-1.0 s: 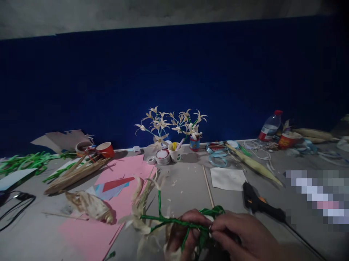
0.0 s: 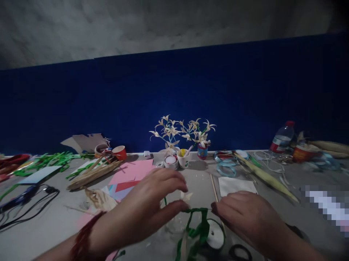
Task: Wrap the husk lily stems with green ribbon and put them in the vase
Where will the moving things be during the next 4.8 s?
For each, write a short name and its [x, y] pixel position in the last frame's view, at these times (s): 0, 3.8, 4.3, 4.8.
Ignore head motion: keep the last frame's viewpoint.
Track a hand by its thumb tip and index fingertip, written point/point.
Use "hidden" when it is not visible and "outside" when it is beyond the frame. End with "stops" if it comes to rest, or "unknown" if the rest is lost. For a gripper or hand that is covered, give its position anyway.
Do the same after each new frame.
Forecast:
husk lily sprig with green-wrapped stem: [177, 209] [197, 225] [194, 223] [193, 228]
black scissors: [234, 254] hidden hidden outside
green ribbon: [200, 231] [208, 245] [210, 246] [206, 248]
left hand: [185, 207]/[188, 197] [207, 258]/[210, 247] [208, 257]/outside outside

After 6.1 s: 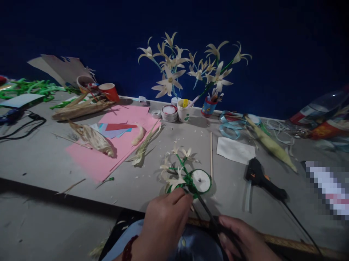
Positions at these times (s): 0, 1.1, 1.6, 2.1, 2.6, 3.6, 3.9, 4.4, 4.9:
black scissors: [215, 223] [218, 217] [217, 216] [217, 216] [216, 217] [213, 216] stops
green ribbon: [190, 189] [189, 189] [187, 187] [189, 190] [184, 188] [182, 190] [183, 190] [182, 187] [187, 193]
left hand: [186, 201]/[189, 212] [186, 206]/[192, 213] [187, 208]/[194, 212] [184, 207]/[192, 212] [188, 204]/[195, 209] [194, 211]/[198, 215] [189, 210]/[198, 216] [189, 207]/[197, 209] [189, 209]/[197, 212]
right hand: [211, 235]/[217, 243] [218, 227]/[228, 236] [220, 225]/[230, 233] [219, 224]/[231, 233] [213, 230]/[233, 230] [209, 226]/[225, 229] [210, 230]/[227, 227] [208, 234]/[223, 230] [211, 234]/[223, 225]

